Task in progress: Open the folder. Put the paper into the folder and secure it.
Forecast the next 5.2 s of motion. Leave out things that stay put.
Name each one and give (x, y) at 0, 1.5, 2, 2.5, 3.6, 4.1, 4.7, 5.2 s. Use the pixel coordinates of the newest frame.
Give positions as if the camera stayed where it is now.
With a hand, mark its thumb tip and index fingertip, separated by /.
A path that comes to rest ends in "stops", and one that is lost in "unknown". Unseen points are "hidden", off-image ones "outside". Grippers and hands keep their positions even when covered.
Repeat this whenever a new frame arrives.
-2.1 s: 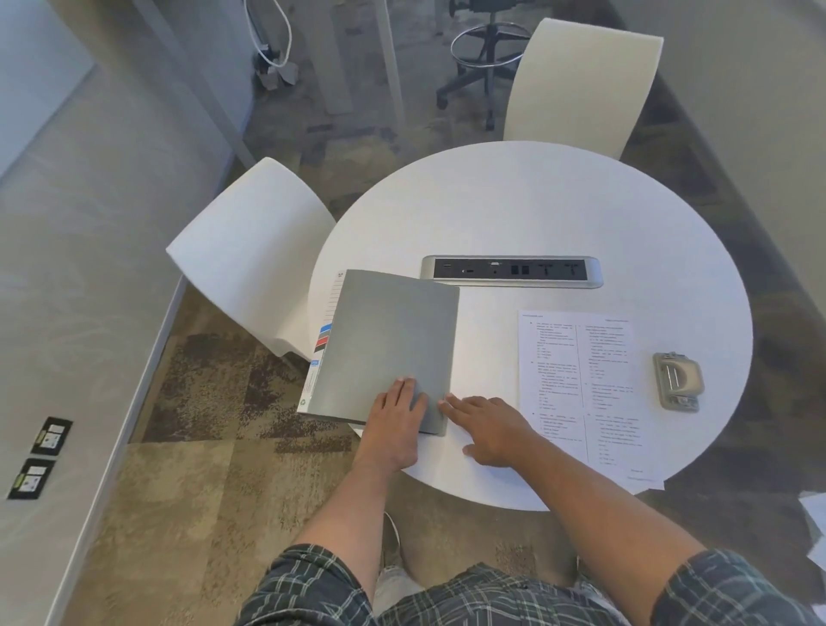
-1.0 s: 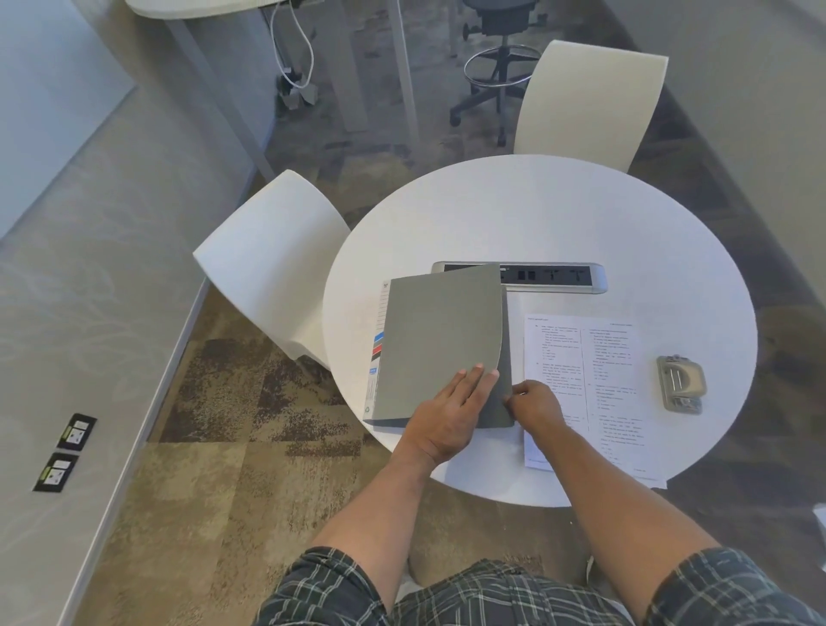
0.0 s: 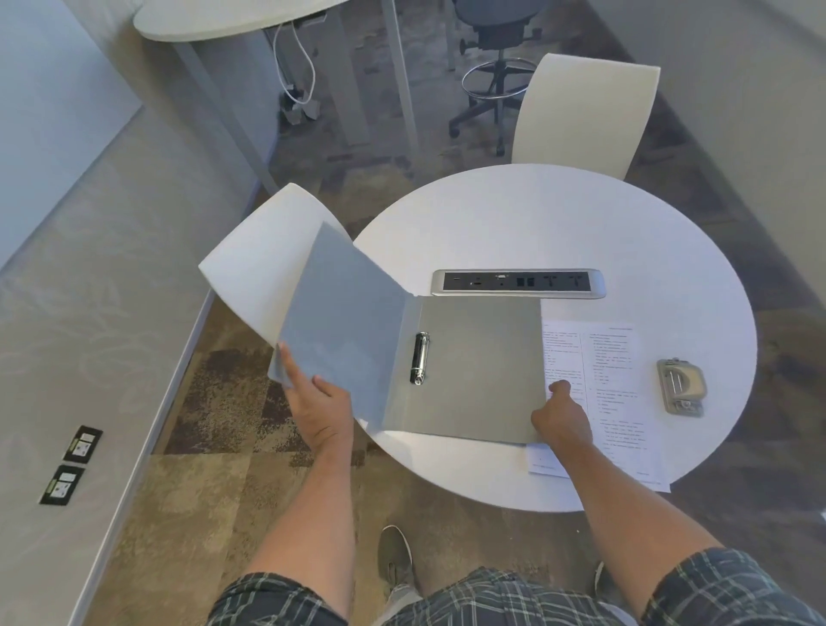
grey ring binder folder: (416, 359) (421, 382) (423, 381) (423, 382) (417, 378) (411, 374) stops
printed punched paper sheets: (595, 398) (595, 398) (595, 398) (595, 398) (595, 398) (600, 394) (595, 392) (599, 379)
left hand: (316, 380)/(283, 346) (414, 408)/(411, 370) (419, 400)/(422, 385) (423, 407)/(425, 389) (489, 430)/(492, 388) (525, 465)/(548, 418) (518, 466)/(547, 421) (535, 463)/(544, 420)
right hand: (552, 420)/(555, 394) (425, 389)/(439, 350) (437, 392)/(431, 378) (443, 393)/(435, 362) (538, 390)/(536, 370) (598, 436)/(661, 444) (596, 437)/(643, 436) (652, 405)/(654, 400)

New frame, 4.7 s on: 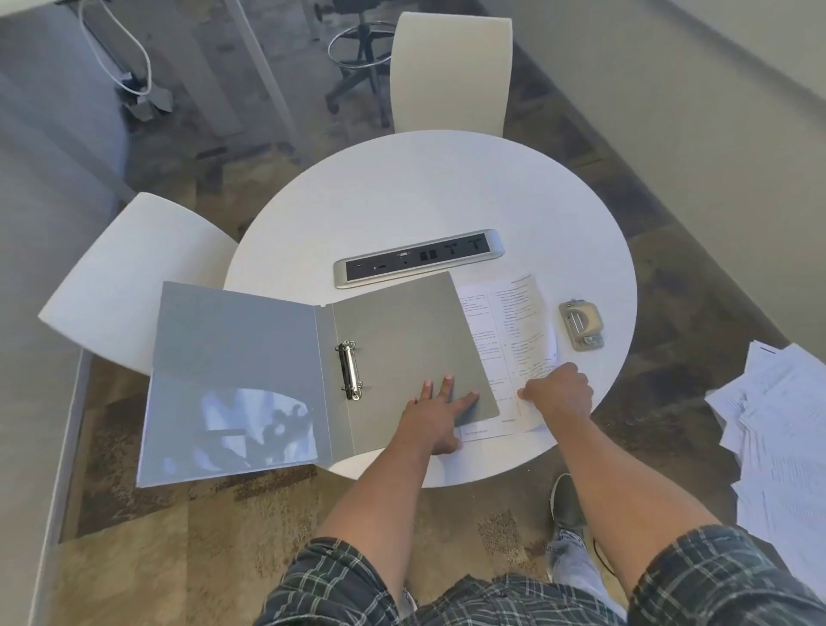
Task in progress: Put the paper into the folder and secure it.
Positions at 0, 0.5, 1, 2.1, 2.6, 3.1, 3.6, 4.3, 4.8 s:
printed punched paper sheets: (511, 348) (512, 336) (509, 262) (386, 349) (407, 364) (404, 362) (407, 361) stops
left hand: (456, 441)/(474, 389) (469, 434)/(471, 389) (461, 364)/(440, 362) (376, 302)/(392, 321) (376, 363)/(364, 353) (342, 352)/(342, 356) (349, 345)/(349, 351) (356, 352)/(351, 351) (357, 379)/(348, 373)
right hand: (520, 392)/(559, 379) (560, 350)/(561, 345) (565, 299)/(562, 301) (401, 311)/(381, 322) (436, 365)/(426, 350) (428, 351)/(420, 346) (432, 352)/(432, 355) (444, 353)/(451, 353) (442, 366)/(454, 349)

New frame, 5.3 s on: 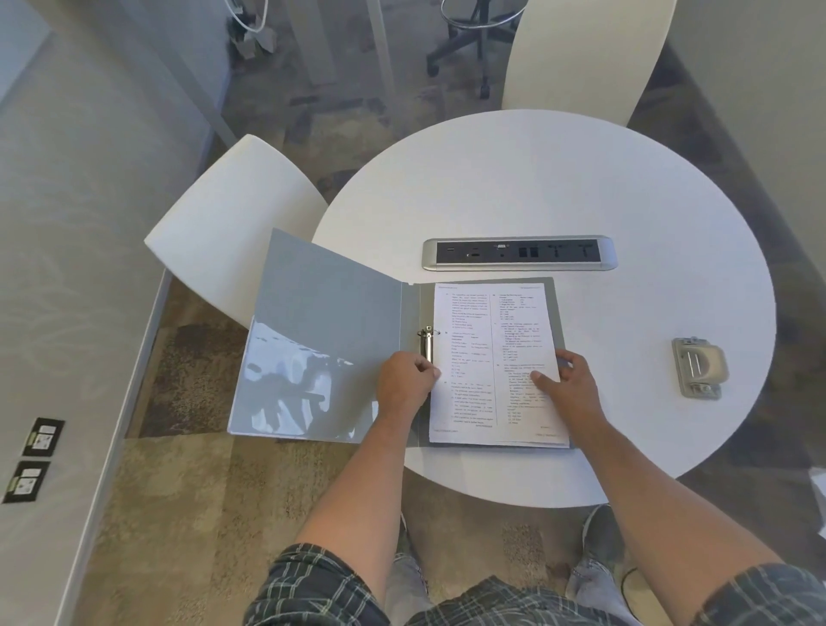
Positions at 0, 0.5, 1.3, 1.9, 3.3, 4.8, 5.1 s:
printed punched paper sheets: (496, 363) (489, 359) (491, 358) (491, 358) (498, 368) (460, 376) (447, 377)
left hand: (436, 372)/(435, 378) (438, 382)/(422, 370) (416, 384)/(390, 350) (415, 387)/(396, 348) (471, 452)/(444, 377) (381, 434)/(352, 418) (383, 438)/(357, 422)
right hand: (534, 374)/(555, 356) (483, 386)/(475, 358) (443, 425)/(438, 367) (436, 425)/(435, 367) (525, 398)/(532, 397) (518, 423)/(568, 398) (496, 393)/(516, 380)

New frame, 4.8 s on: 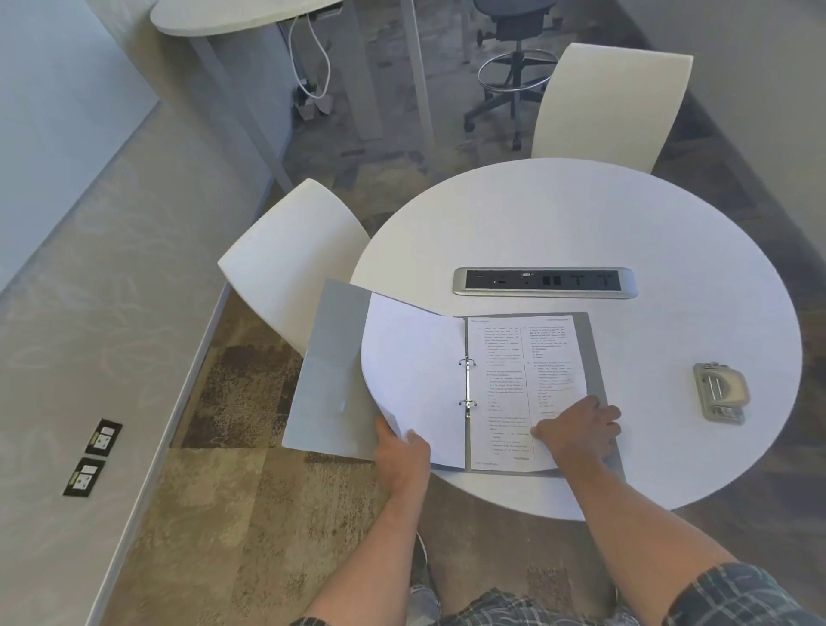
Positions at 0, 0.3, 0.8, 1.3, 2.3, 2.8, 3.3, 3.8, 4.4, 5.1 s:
printed punched paper sheets: (484, 387) (472, 387) (424, 377) (420, 378) (528, 380) (533, 387) stops
left hand: (410, 434)/(384, 418) (411, 437)/(388, 422) (409, 435)/(396, 418) (419, 409)/(416, 411) (497, 410)/(481, 387) (466, 411)/(471, 400) (473, 395)/(461, 401) (468, 395)/(463, 397) (476, 394)/(478, 398) (473, 402)/(476, 409)
right hand: (539, 435)/(588, 415) (517, 404)/(537, 393) (439, 396)/(439, 392) (431, 382)/(419, 386) (567, 391)/(563, 386) (559, 403)/(566, 375) (519, 436)/(491, 399) (518, 427)/(491, 399) (480, 414)/(480, 385) (491, 405)/(490, 403)

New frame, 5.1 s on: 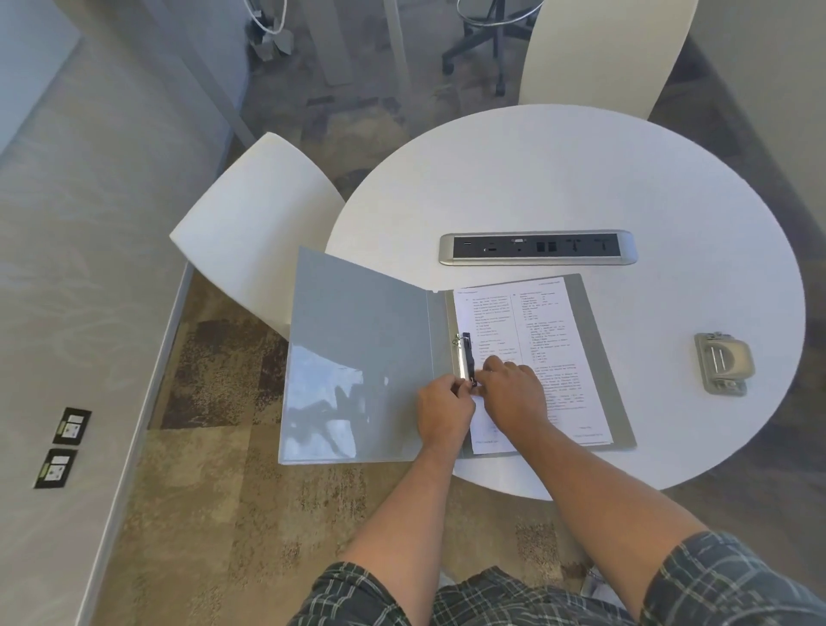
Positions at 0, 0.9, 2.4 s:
grey ring binder folder: (444, 368) (447, 363) (542, 372)
left hand: (466, 385)/(469, 392) (407, 313)/(393, 283) (497, 417)/(498, 356)
right hand: (485, 386)/(483, 384) (479, 389)/(481, 370) (590, 404)/(612, 375)

